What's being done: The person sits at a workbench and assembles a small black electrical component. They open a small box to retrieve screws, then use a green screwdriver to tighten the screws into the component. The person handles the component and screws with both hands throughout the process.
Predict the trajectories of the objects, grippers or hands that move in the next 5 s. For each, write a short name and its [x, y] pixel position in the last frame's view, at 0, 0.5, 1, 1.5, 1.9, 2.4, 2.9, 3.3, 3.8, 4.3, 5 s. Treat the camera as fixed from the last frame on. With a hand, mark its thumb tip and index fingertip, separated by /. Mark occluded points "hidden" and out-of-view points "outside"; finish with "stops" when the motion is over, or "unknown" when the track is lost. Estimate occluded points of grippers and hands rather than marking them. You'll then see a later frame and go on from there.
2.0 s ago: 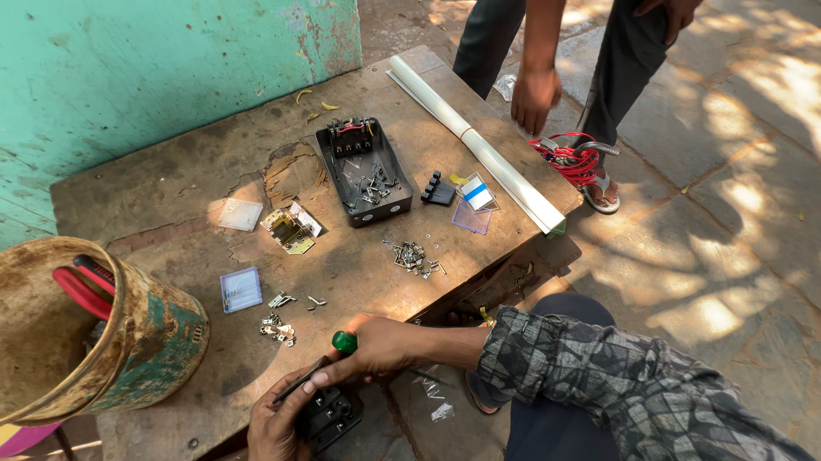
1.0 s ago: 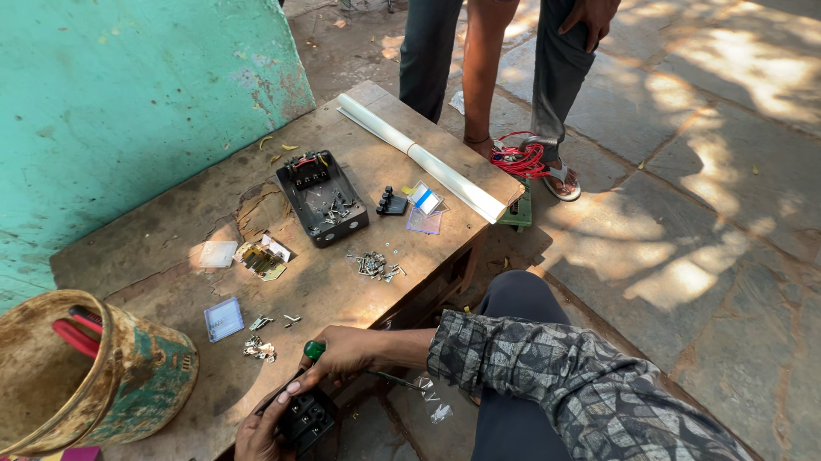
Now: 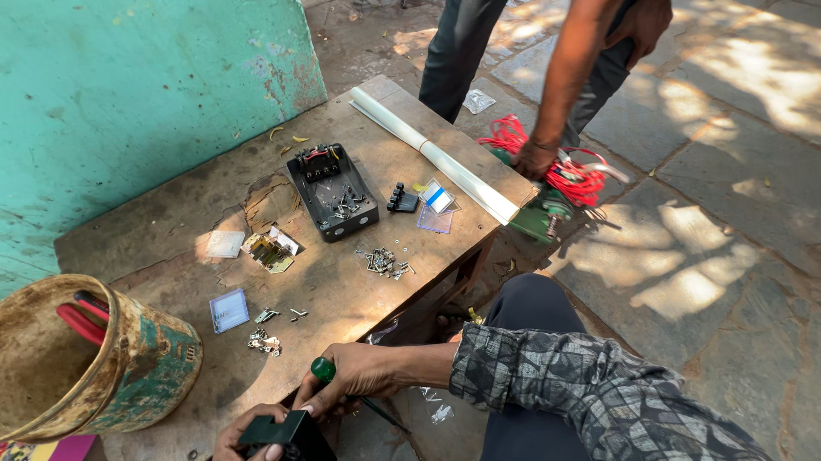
black plastic terminal block: [295, 439] [315, 445] [336, 435] [336, 443] [341, 441] [349, 436] [347, 437] [318, 439] [330, 432] [334, 427] [343, 421]
green screwdriver: [355, 394] [358, 368] [374, 406] [376, 406] [384, 394] [393, 390] [392, 384] [403, 298] [443, 247] [436, 247] [369, 360]
left hand: [283, 440]/[279, 417] [280, 426]/[300, 375] [291, 421]/[310, 380] [296, 429]/[303, 395] [312, 428]/[324, 421] [320, 425]/[331, 415] [318, 418]/[334, 405] [295, 427]/[301, 416] [310, 416]/[314, 409] [314, 412]/[317, 406] [327, 403]/[333, 393]
right hand: [310, 410]/[302, 414] [327, 398]/[324, 398] [351, 380]/[346, 392] [355, 388]/[354, 400] [357, 379]/[356, 394] [352, 377]/[356, 388] [348, 372]/[359, 385] [363, 290]/[371, 294] [419, 249]/[424, 243] [421, 252]/[431, 244] [336, 386]/[339, 373]

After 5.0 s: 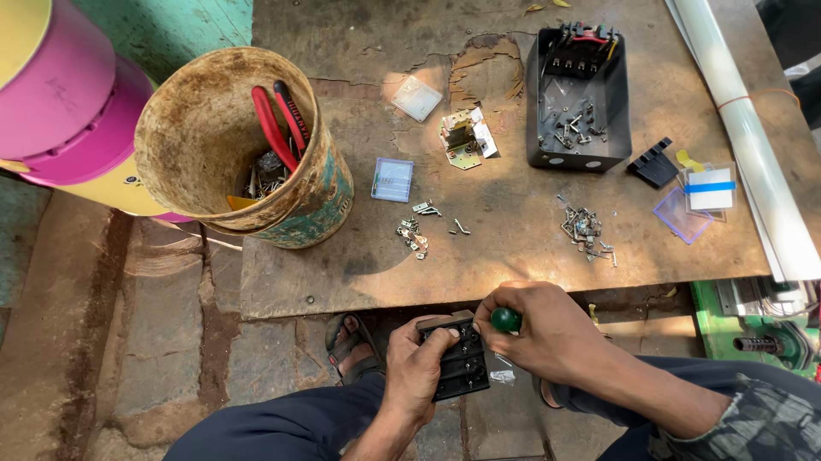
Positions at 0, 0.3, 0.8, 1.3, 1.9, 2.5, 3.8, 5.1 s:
black plastic terminal block: [459, 360] [461, 361] [459, 358] [447, 354] [447, 349] [455, 358] [452, 357] [445, 356]
green screwdriver: [532, 332] [531, 332] [544, 315] [546, 321] [541, 317] [523, 327] [529, 328] [564, 286]
left hand: [453, 334]/[459, 325] [454, 335]/[460, 325] [449, 336]/[458, 324] [435, 328]/[443, 322] [435, 326]/[444, 322] [449, 333]/[455, 325] [444, 333]/[450, 324] [436, 329]/[444, 325]
right hand: [482, 333]/[486, 319] [474, 333]/[485, 322] [483, 313]/[491, 304] [475, 332]/[470, 310] [469, 324]/[473, 321] [466, 329]/[473, 323] [468, 324]/[472, 328] [560, 289]/[559, 260]

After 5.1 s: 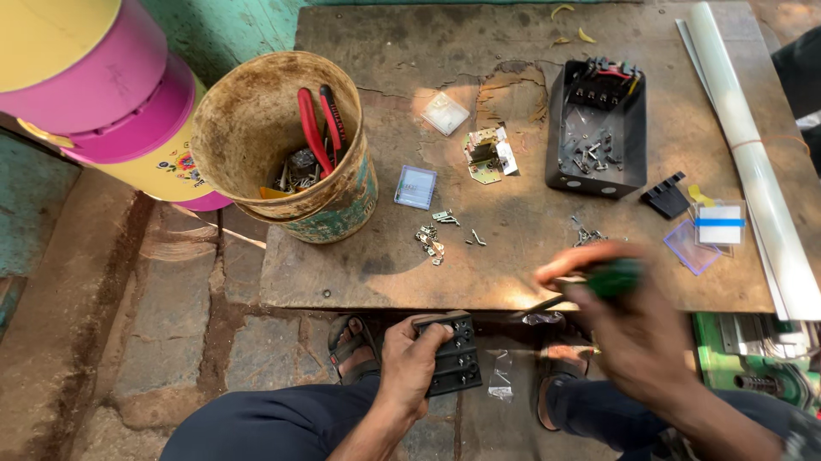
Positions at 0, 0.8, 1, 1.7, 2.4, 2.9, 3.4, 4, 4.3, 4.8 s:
black plastic terminal block: [453, 355] [464, 362] [465, 360] [463, 360] [462, 366] [458, 359] [431, 350] [423, 347] [420, 345] [416, 338]
green screwdriver: [580, 292] [570, 341] [564, 340] [593, 324] [572, 283] [600, 237] [557, 205] [496, 214] [492, 216] [485, 292]
left hand: [446, 328]/[454, 325] [459, 336]/[464, 329] [460, 335]/[465, 327] [454, 333]/[461, 327] [451, 334]/[457, 332] [448, 332]/[455, 329] [420, 325]/[426, 323] [412, 322]/[419, 321] [409, 322]/[415, 320] [404, 316]/[411, 308]
right hand: [576, 294]/[578, 265] [571, 356]/[620, 319] [565, 361]/[612, 327] [600, 318]/[659, 290] [617, 246]/[621, 238] [588, 181]/[582, 186] [509, 202]/[514, 191] [453, 231]/[434, 215] [458, 231]/[437, 218] [439, 308]/[428, 297]

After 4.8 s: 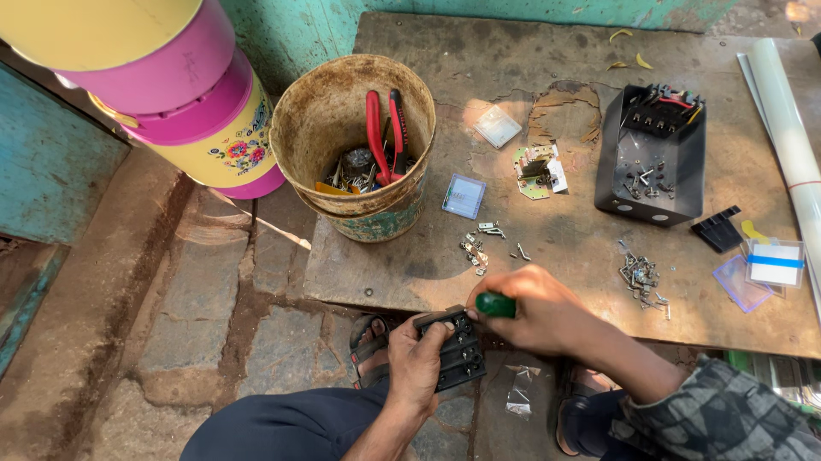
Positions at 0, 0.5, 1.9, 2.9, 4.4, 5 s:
green screwdriver: [536, 311] [530, 326] [518, 330] [576, 273] [545, 359] [535, 358]
left hand: [445, 326]/[452, 319] [451, 329]/[456, 321] stops
right hand: [487, 322]/[476, 310] [491, 340]/[468, 317] [473, 323]/[483, 321] [560, 286]/[584, 221] [622, 387]/[633, 374] [573, 406]/[593, 359]

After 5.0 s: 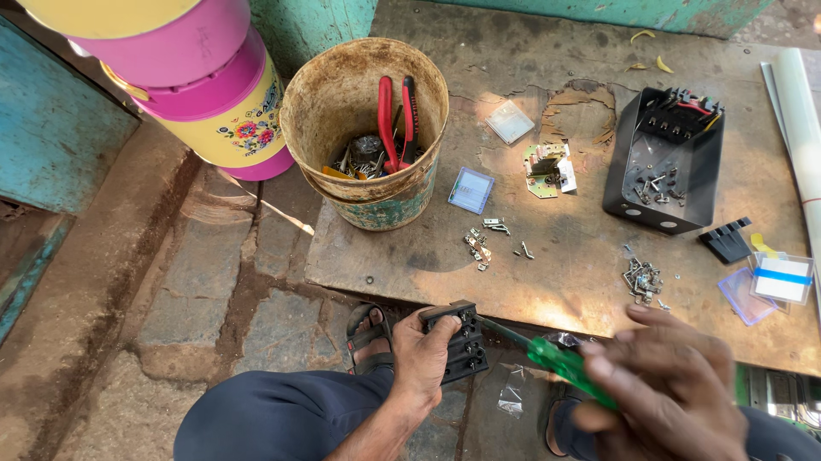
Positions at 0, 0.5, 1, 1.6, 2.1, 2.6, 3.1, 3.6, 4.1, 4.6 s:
black plastic terminal block: [459, 342] [457, 343] [458, 341] [430, 306] [428, 292] [429, 294] [420, 300] [426, 304] [427, 295] [432, 295]
green screwdriver: [536, 350] [531, 350] [536, 341] [538, 315] [516, 335] [513, 341] [536, 315] [542, 326] [536, 330] [534, 334]
left hand: [455, 321]/[459, 316] [453, 322]/[459, 314] [452, 321]/[458, 315] [432, 298]/[425, 291] [446, 297]/[431, 286] [445, 300]/[432, 289] [418, 280]/[422, 276] [417, 284]/[427, 282] [419, 279]/[426, 272] [426, 281]/[431, 270]
right hand: [571, 399]/[595, 353] [562, 402]/[579, 363] [572, 376]/[604, 325] [563, 341]/[558, 309] [527, 345]/[527, 353] [518, 354]/[538, 365] [543, 331]/[549, 328] [552, 347]/[561, 322] [546, 352]/[554, 327] [535, 355]/[543, 326]

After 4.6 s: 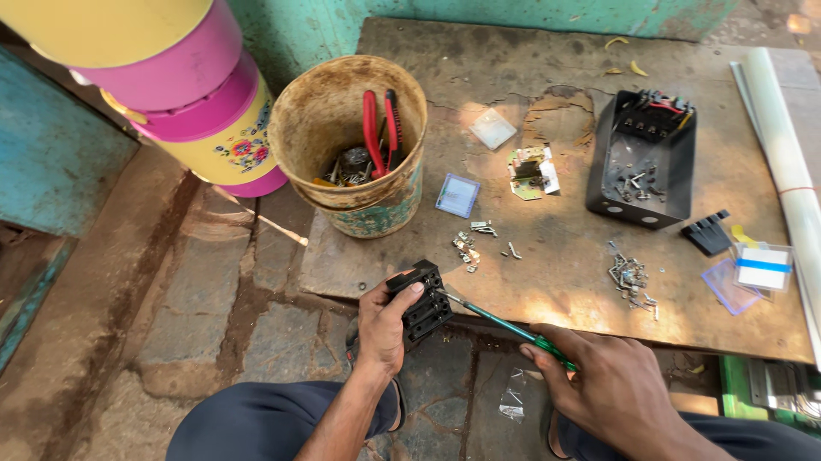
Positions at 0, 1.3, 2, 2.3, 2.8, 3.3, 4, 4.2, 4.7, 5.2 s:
black plastic terminal block: [423, 301] [429, 297] [434, 287] [437, 289] [438, 288] [436, 288] [435, 289] [434, 290] [437, 294] [480, 311]
green screwdriver: [523, 334] [529, 325] [538, 321] [542, 319] [537, 322] [539, 320] [579, 289] [585, 273] [574, 260] [590, 262]
left hand: [417, 287]/[421, 276] [437, 293]/[429, 280] [442, 282]/[437, 269] [441, 280]/[437, 267] [442, 280]/[437, 269] [440, 279]/[436, 266] [427, 270]/[433, 267] [420, 269]/[427, 265] [424, 274]/[429, 269] [474, 286]/[491, 279]
right hand: [525, 355]/[533, 326] [534, 330]/[546, 324] [542, 329]/[548, 311] [541, 335]/[550, 307] [539, 337]/[559, 324] [540, 340]/[552, 315] [579, 300]/[593, 290] [596, 284]/[604, 275] [580, 289]/[584, 269] [500, 294]/[483, 284]

